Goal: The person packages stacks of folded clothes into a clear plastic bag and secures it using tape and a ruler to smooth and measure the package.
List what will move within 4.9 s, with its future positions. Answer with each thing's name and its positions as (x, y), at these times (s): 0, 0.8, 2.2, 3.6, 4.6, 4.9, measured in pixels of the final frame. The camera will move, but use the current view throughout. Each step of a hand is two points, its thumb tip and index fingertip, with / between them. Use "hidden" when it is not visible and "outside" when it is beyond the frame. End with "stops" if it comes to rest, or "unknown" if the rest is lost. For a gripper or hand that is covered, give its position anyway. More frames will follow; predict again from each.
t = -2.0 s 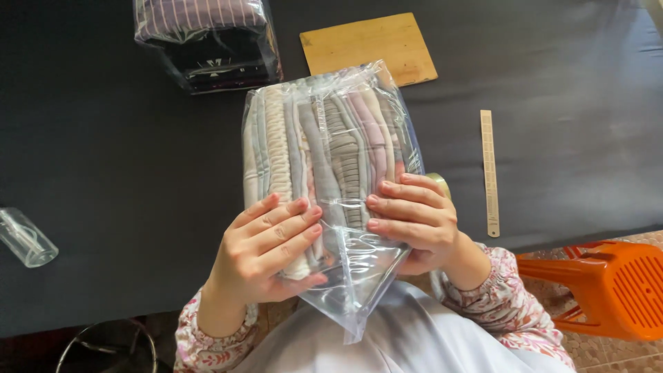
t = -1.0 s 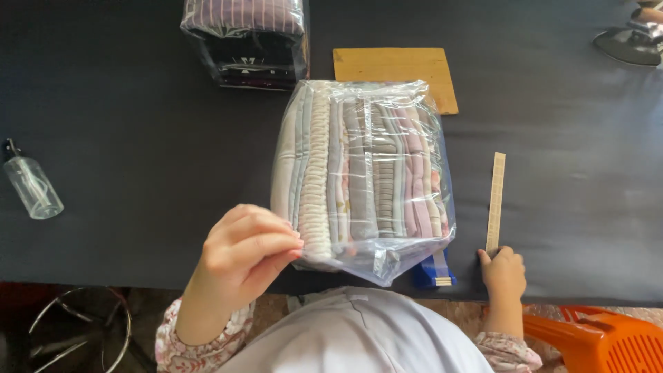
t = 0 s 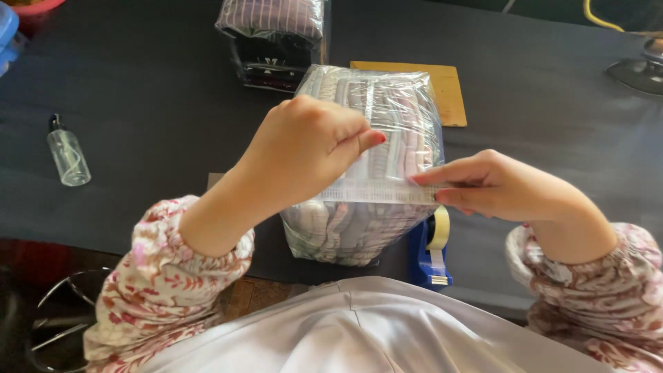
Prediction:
metal ruler: (337, 192) (338, 191) (347, 156) (364, 186) (363, 184) (358, 190)
left hand: (382, 139)/(348, 151) (375, 141)/(367, 144) (374, 143)/(357, 135) (390, 163)/(334, 197) (363, 177)/(353, 183) (362, 181)/(352, 187)
right hand: (441, 200)/(412, 183) (456, 199)/(424, 178) (466, 170)/(424, 158) (398, 191)/(403, 187) (394, 192)/(393, 172) (403, 206)/(383, 172)

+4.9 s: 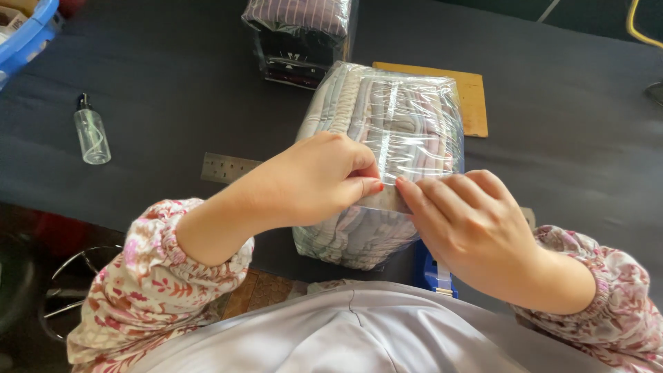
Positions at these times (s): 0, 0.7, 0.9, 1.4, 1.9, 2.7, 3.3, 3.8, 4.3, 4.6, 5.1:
metal ruler: (375, 194) (380, 196) (388, 200) (377, 202) (364, 215) (172, 135) (256, 174) stops
left hand: (380, 186)/(369, 190) (399, 190)/(360, 190) (402, 189)/(360, 192) (392, 201)/(370, 199) (278, 205)/(276, 198) (92, 179)/(97, 183) (356, 225)/(347, 196) (365, 203)/(340, 207) (359, 199)/(335, 203) (335, 177)/(331, 152) (398, 248)/(386, 198)
right hand: (419, 214)/(402, 178) (411, 194)/(438, 201) (441, 180)/(450, 184) (401, 216)/(396, 179) (387, 222)/(395, 216) (391, 222)/(401, 218) (387, 222)/(402, 218) (435, 199)/(453, 223) (360, 259)/(382, 216) (361, 251)/(385, 208) (455, 269)/(482, 268)

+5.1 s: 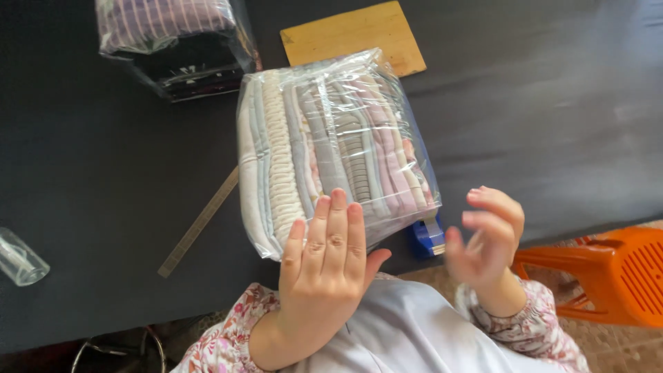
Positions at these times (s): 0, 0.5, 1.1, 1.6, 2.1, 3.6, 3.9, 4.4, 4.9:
clear plastic bag of folded pastel clothes: (334, 155) (330, 153) (326, 149) (324, 145) (333, 154) (332, 169) (328, 178) (332, 169) (317, 168)
left hand: (384, 246)/(351, 203) (378, 230)/(341, 199) (375, 228)/(336, 197) (378, 222)/(339, 187) (399, 235)/(357, 186) (339, 254)/(335, 230) (296, 245)/(300, 233) (280, 239)/(271, 236) (266, 242)/(261, 239)
right hand: (445, 237)/(472, 229) (441, 241)/(436, 235) (446, 253)/(446, 261) (461, 249)/(466, 250) (464, 192)/(472, 199) (388, 252)/(393, 193) (419, 251)/(437, 189) (441, 238)/(440, 233) (446, 240)/(439, 242)

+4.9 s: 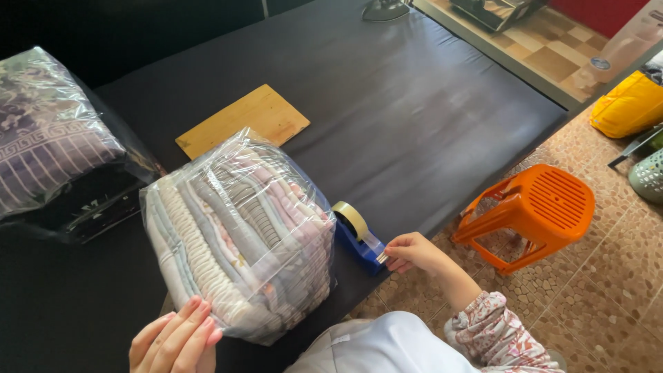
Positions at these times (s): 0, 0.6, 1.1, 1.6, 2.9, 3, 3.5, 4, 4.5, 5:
clear plastic bag of folded pastel clothes: (240, 236) (228, 228) (229, 230) (232, 246) (221, 249) (222, 250) (222, 248) (236, 234) stops
left hand: (217, 325)/(210, 323) (206, 332)/(200, 337) (212, 339)/(204, 341) (228, 350)/(214, 346) (223, 355)/(218, 366) (224, 355)/(217, 365) (225, 351)/(209, 352) outside outside outside
right hand: (387, 250)/(384, 254) (394, 267)/(398, 271) (402, 256)/(407, 258) (390, 246)/(405, 255) (249, 313)/(276, 292) (261, 307)/(290, 286) (373, 211)/(398, 225) (388, 252)/(383, 246) (394, 247)/(393, 253) (399, 254)/(404, 261)

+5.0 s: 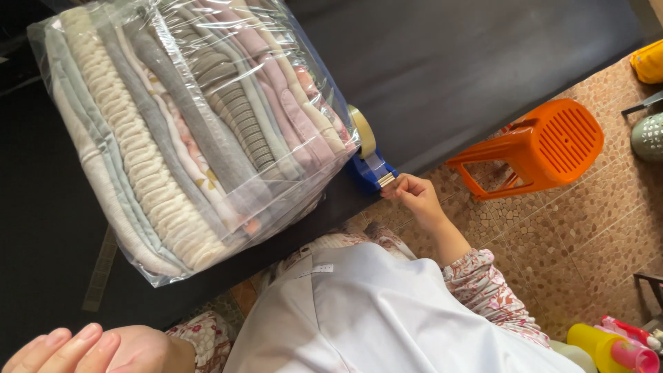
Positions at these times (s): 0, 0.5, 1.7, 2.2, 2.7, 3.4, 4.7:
clear plastic bag of folded pastel clothes: (197, 130) (197, 130) (188, 149) (210, 147) (252, 154) (162, 252) (229, 159)
left hand: outside/(111, 327) outside/(100, 345) (293, 299)/(233, 244) (289, 284)/(235, 243) (79, 207)/(104, 152) (136, 345)/(154, 312) (146, 225)/(160, 193)
right hand: (395, 190)/(398, 198) (410, 195)/(417, 193) (264, 215)/(292, 197) (280, 203)/(302, 140) (373, 160)/(335, 83) (290, 287)/(272, 277) (298, 146)/(282, 132)

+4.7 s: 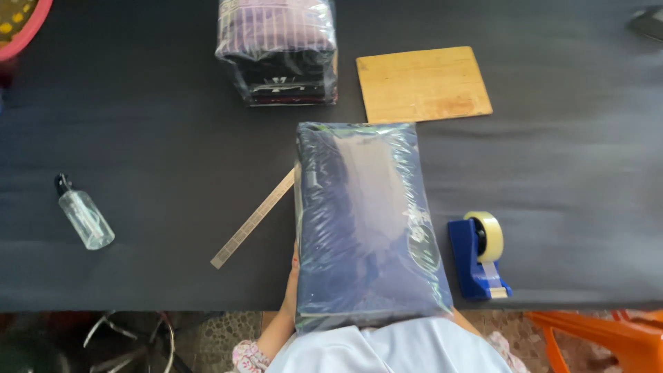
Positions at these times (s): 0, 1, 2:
clear plastic bag of folded pastel clothes: (368, 226) (369, 162) (382, 161)
left hand: (292, 252)/(307, 231) (305, 255)/(307, 215) (338, 254)/(331, 234)
right hand: (431, 241)/(417, 221) (416, 255)/(407, 236) (412, 245)/(422, 224)

